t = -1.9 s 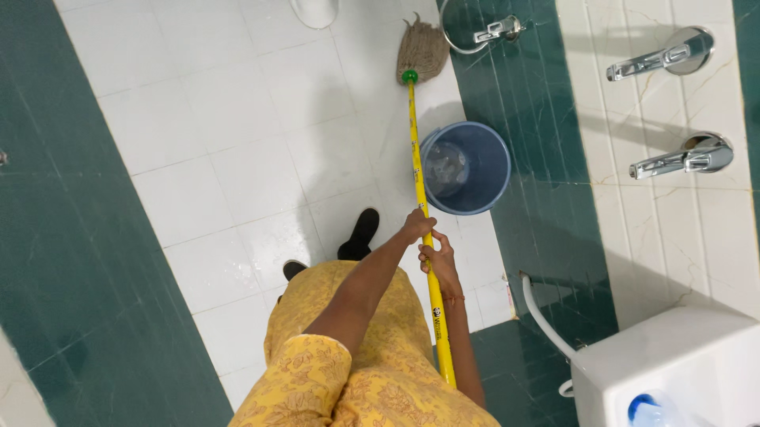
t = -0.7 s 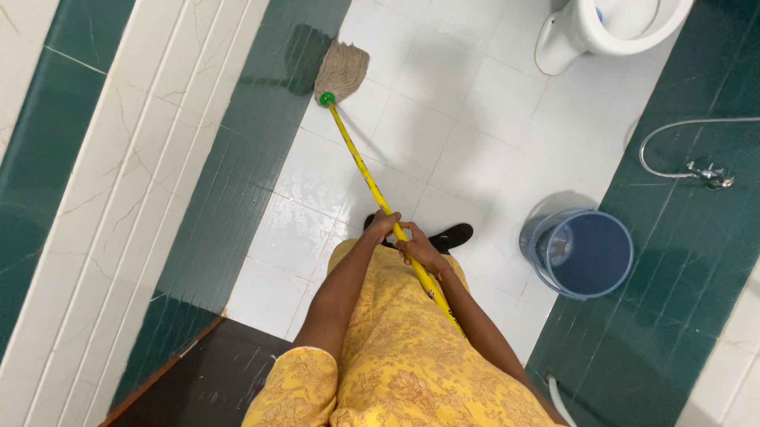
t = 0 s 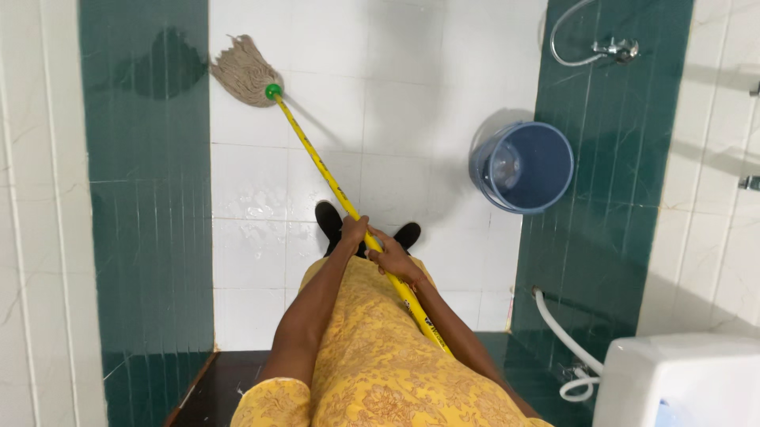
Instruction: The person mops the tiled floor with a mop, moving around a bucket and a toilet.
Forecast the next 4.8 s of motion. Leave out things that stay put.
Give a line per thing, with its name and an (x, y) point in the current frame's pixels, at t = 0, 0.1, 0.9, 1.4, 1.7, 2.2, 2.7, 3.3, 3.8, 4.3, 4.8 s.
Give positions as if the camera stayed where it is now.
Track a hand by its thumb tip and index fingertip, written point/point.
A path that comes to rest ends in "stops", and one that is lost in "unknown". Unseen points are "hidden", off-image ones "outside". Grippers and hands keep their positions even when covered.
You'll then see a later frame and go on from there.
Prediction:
string mop with yellow handle: (324, 171) (347, 169) (491, 192) (445, 193) (379, 199) (282, 235) (274, 248) (350, 247) (443, 253) (470, 268) (428, 266)
left hand: (367, 216)/(365, 220) (383, 217)/(380, 223) (498, 250)/(481, 247) (459, 254)/(442, 248) (408, 252)/(396, 252) (336, 262)/(334, 265) (331, 273)/(331, 278) (390, 286)/(381, 285) (460, 306)/(446, 300) (477, 324)/(461, 316) (440, 321)/(427, 313)
right hand: (365, 254)/(367, 226) (384, 253)/(387, 226) (496, 273)/(498, 260) (447, 285)/(453, 270) (395, 288)/(401, 272) (330, 306)/(330, 289) (327, 321)/(327, 298) (389, 338)/(390, 311) (452, 349)/(458, 326) (460, 361)/(472, 344) (420, 366)/(430, 346)

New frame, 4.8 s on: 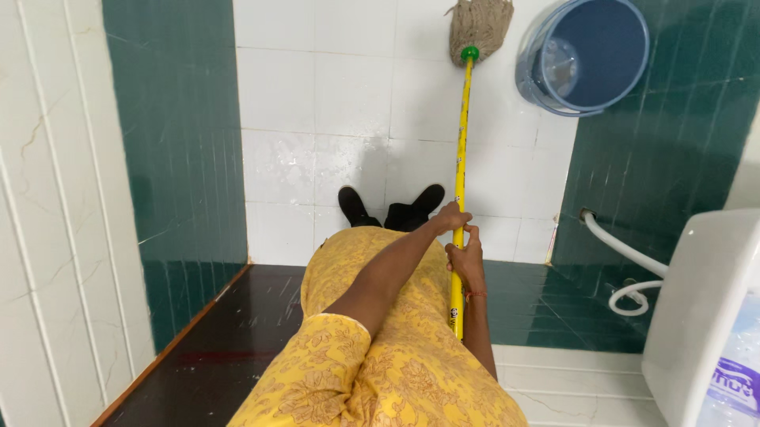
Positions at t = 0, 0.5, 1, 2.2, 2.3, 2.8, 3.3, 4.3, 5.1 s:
string mop with yellow handle: (462, 148) (346, 135) (288, 164) (505, 141) (507, 139) (497, 119) (465, 91) (279, 55) (334, 41)
left hand: (472, 216)/(459, 212) (394, 189)/(384, 190) (348, 199)/(350, 205) (512, 209)/(492, 205) (516, 209)/(494, 202) (507, 193)/(494, 197) (479, 164)/(467, 172) (339, 105)/(339, 113) (381, 100)/(379, 107)
right hand: (448, 247)/(461, 229) (372, 230)/(377, 209) (341, 243)/(337, 217) (502, 238)/(513, 218) (504, 234)/(514, 219) (483, 214)/(499, 202) (445, 179)/(460, 166) (328, 133)/(326, 108) (385, 121)/(384, 94)

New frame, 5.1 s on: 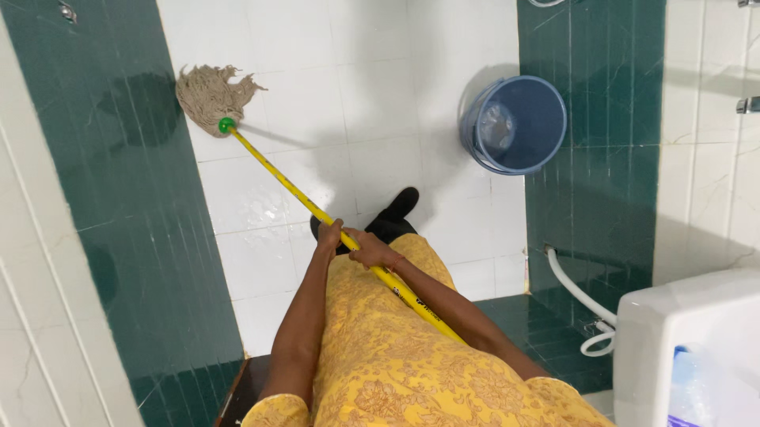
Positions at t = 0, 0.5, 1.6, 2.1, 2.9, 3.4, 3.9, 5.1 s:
string mop with yellow handle: (290, 186) (400, 134) (403, 150) (275, 177) (274, 185) (366, 113) (488, 91) (330, 50)
left hand: (342, 218)/(342, 223) (435, 191)/(424, 197) (419, 217)/(402, 212) (326, 217)/(326, 223) (335, 207)/(335, 214) (410, 160)/(400, 169) (508, 160)/(491, 165) (374, 116)/(362, 123)
right hand: (350, 256)/(343, 226) (443, 221)/(441, 190) (405, 243)/(413, 228) (316, 255)/(320, 237) (338, 248)/(328, 220) (419, 187)/(416, 161) (504, 177)/(506, 159) (357, 131)/(363, 117)

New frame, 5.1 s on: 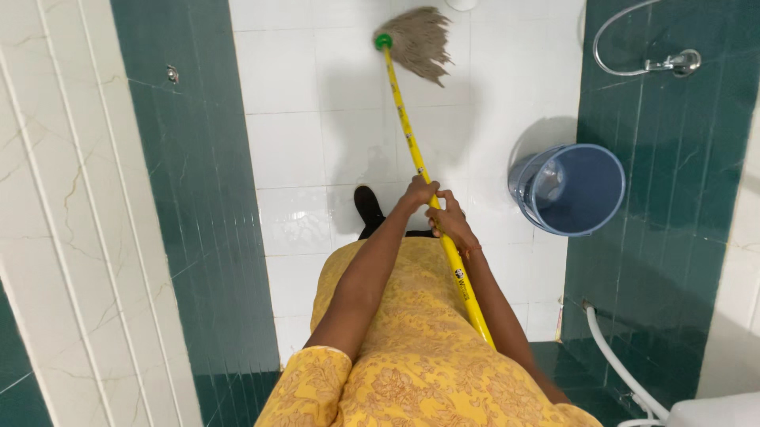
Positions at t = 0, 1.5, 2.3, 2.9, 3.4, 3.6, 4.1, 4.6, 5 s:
string mop with yellow handle: (406, 126) (495, 167) (506, 197) (346, 260) (332, 285) (335, 282) (361, 253) (424, 171) (491, 139)
left hand: (438, 183)/(423, 184) (511, 224)/(498, 227) (519, 251)/(503, 248) (394, 282)/(393, 283) (383, 299)/(385, 303) (388, 297)/(388, 302) (411, 271)/(412, 276) (462, 206)/(454, 214) (529, 189)/(510, 192)
right hand: (429, 214)/(433, 198) (516, 263)/(522, 237) (516, 286)/(518, 271) (393, 330)/(392, 310) (387, 348)/(385, 321) (392, 347)/(388, 320) (428, 316)/(420, 289) (486, 244)/(479, 219) (537, 223)/(536, 207)

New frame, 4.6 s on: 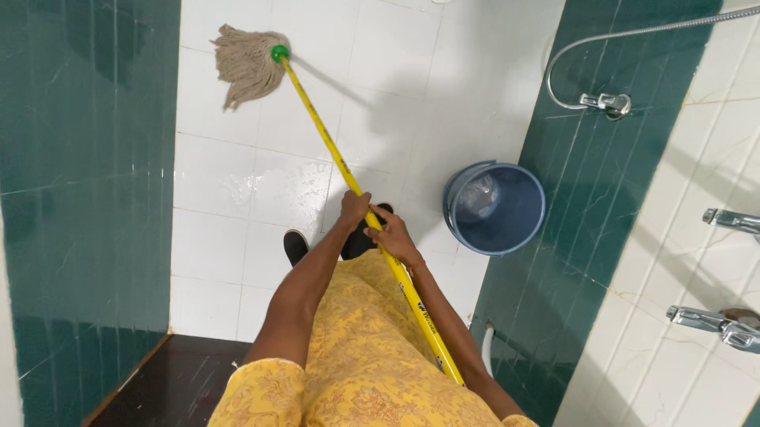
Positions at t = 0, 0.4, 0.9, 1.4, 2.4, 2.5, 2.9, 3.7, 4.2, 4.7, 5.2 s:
string mop with yellow handle: (329, 142) (407, 127) (391, 112) (345, 73) (223, 86) (246, 86) (366, 61) (423, 38) outside outside outside
left hand: (369, 193)/(361, 199) (439, 191)/(422, 190) (418, 175)/(416, 181) (375, 146)/(374, 152) (299, 136)/(300, 143) (318, 135)/(321, 143) (414, 119)/(413, 126) (447, 116)/(437, 122) (378, 59)/(371, 66) (278, 34)/(281, 48) (284, 34)/(288, 48)
right hand: (366, 232)/(369, 205) (425, 223)/(432, 207) (389, 208)/(400, 196) (337, 168)/(351, 154) (284, 166)/(286, 147) (311, 166)/(311, 146) (414, 153)/(417, 131) (427, 135)/(440, 122) (343, 65)/(357, 55) (249, 47)/(259, 34) (254, 48)/(264, 32)

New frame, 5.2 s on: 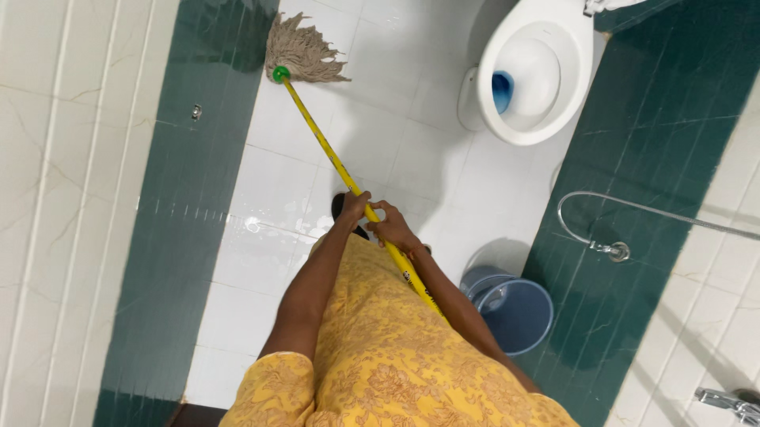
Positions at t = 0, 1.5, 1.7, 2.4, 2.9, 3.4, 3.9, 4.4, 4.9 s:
string mop with yellow handle: (327, 148) (439, 121) (403, 102) (335, 118) (403, 111) (465, 131) (436, 110) (335, 72) (340, 99)
left hand: (371, 191)/(370, 198) (450, 184)/(437, 182) (420, 164)/(412, 167) (380, 179)/(370, 179) (433, 176)/(423, 172) (460, 203)/(450, 194) (438, 173)/(436, 175) (368, 137)/(365, 141) (382, 171)/(375, 168)
right hand: (365, 227)/(369, 208) (432, 204)/(441, 185) (408, 184)/(411, 164) (372, 215)/(378, 190) (432, 204)/(435, 181) (437, 222)/(453, 209) (413, 199)/(428, 185) (351, 175)/(360, 151) (372, 205)/(377, 199)

